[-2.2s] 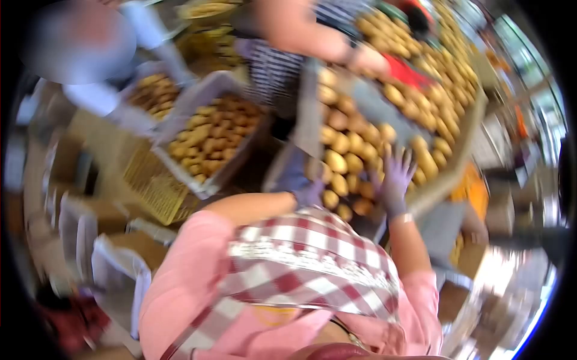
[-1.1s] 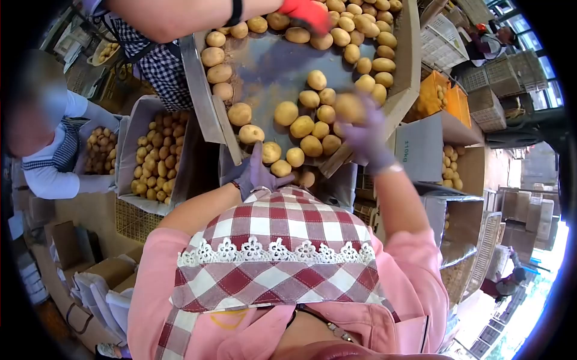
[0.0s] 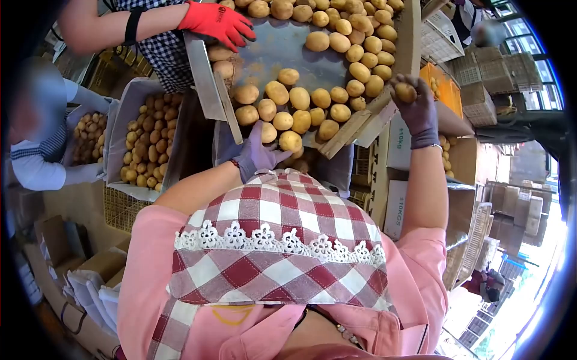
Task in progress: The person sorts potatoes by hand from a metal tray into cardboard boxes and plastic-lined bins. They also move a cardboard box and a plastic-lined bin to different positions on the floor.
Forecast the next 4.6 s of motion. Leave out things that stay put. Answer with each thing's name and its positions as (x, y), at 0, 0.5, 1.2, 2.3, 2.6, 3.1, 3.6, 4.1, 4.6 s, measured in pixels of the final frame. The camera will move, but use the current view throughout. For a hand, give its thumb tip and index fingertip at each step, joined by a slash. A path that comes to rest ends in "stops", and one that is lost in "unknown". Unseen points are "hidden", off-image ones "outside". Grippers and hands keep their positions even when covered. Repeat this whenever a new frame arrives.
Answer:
yellow potato: hidden hidden (380, 124) (258, 88) (249, 86) (262, 89) hidden hidden hidden
yellow potato: hidden hidden (372, 154) (263, 117) (253, 116) (266, 120) hidden hidden hidden
left hand: (260, 116)/(277, 124) (269, 133)/(287, 149) (255, 107)/(288, 132) (252, 119)/(272, 125) (252, 116)/(276, 125) (272, 125)/(289, 131) (272, 102)/(302, 130) (275, 105)/(288, 131) (262, 107)/(287, 133)
right hand: (418, 78)/(405, 72) (363, 101)/(366, 100) (386, 128)/(376, 108) (252, 93)/(245, 91) (242, 95)/(240, 90) (255, 101)/(249, 92) (461, 256)/(463, 255) (345, 84)/(343, 80) (331, 67)/(324, 66)

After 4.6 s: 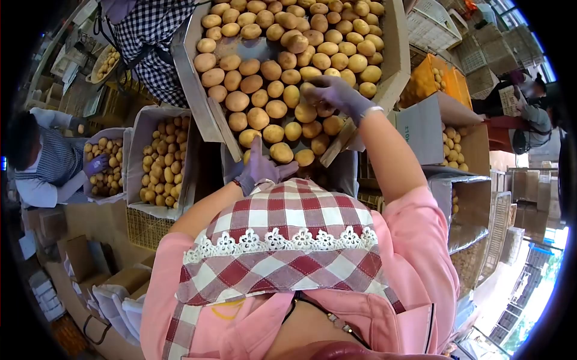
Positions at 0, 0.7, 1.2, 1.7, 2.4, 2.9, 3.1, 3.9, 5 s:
left hand: (255, 135)/(283, 154) (260, 131)/(291, 155) (254, 133)/(283, 144) (247, 140)/(273, 149) (259, 138)/(283, 147) (248, 142)/(275, 153) (255, 140)/(282, 150) (273, 154)/(278, 154) (270, 153)/(274, 147)

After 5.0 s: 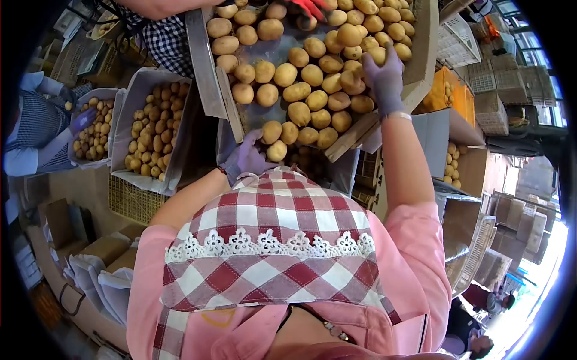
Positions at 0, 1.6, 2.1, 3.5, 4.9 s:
left hand: (271, 138)/(275, 131) (260, 109)/(286, 134) (249, 122)/(270, 134) (254, 118)/(284, 131) (259, 135)/(276, 136)
right hand: (365, 56)/(388, 43) (461, 231)/(466, 228) (259, 95)/(252, 79) (276, 118)/(270, 104) (265, 140)/(252, 124)

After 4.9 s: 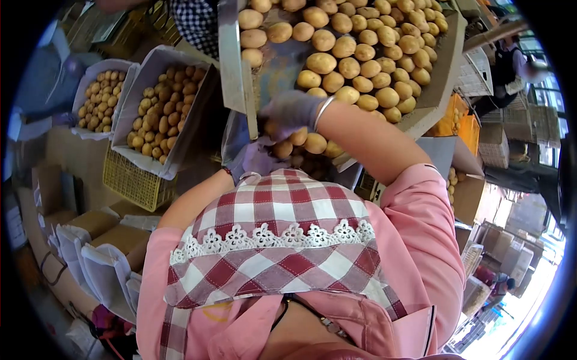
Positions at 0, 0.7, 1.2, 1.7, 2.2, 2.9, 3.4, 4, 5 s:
yellow potato: (271, 127) (315, 97) hidden hidden hidden hidden hidden hidden hidden
left hand: (273, 134)/(288, 138) (282, 127)/(292, 138) (283, 112)/(292, 130) (270, 119)/(272, 137) (274, 129)/(275, 127) (262, 117)/(285, 128) (262, 112)/(284, 129) (264, 120)/(278, 130) (264, 117)/(286, 132)
right hand: (278, 140)/(267, 122) (297, 116)/(302, 87) (428, 298)/(442, 309) (314, 63)/(344, 44) (292, 147)/(289, 115) (307, 137)/(306, 113) (335, 127)/(350, 102) (285, 150)/(288, 138) (308, 107)/(303, 89)

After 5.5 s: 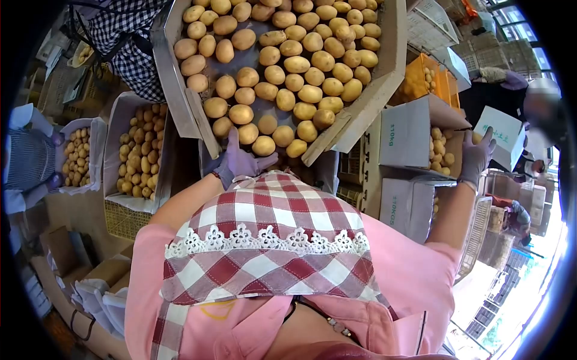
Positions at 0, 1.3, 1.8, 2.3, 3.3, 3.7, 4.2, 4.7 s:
yellow potato: hidden (373, 75) (426, 97) hidden hidden hidden hidden hidden
yellow potato: hidden hidden hidden hidden hidden (342, 75) (456, 109) hidden
left hand: (229, 125)/(262, 143) (228, 131)/(256, 137) (228, 131)/(261, 140) (239, 137)/(253, 143) (227, 127)/(250, 132) (229, 127)/(240, 141) (231, 124)/(244, 145) (227, 132)/(240, 149)
right hand: (469, 125)/(484, 117) (380, 73)/(376, 59) (425, 91)/(430, 82) (340, 107)/(340, 105) (442, 130)/(447, 127) (348, 94)/(349, 89) (449, 113)/(462, 102) (342, 94)/(343, 87)

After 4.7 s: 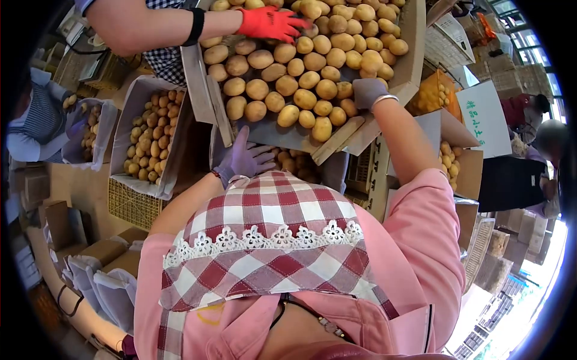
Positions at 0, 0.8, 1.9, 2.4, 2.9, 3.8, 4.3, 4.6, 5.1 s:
left hand: (246, 125)/(255, 144) (256, 143)/(261, 139) (263, 137)/(269, 137) (242, 138)/(257, 138) (239, 130)/(252, 139) (241, 125)/(270, 132) (249, 126)/(278, 138) (241, 126)/(272, 139) (251, 121)/(276, 132)
right hand: (360, 101)/(361, 95) (294, 100)/(291, 87) (437, 182)/(447, 169) (256, 153)/(249, 129) (266, 85)/(285, 52) (257, 124)/(269, 92) (238, 104)/(237, 94) (251, 84)/(260, 61) (337, 63)/(351, 48)

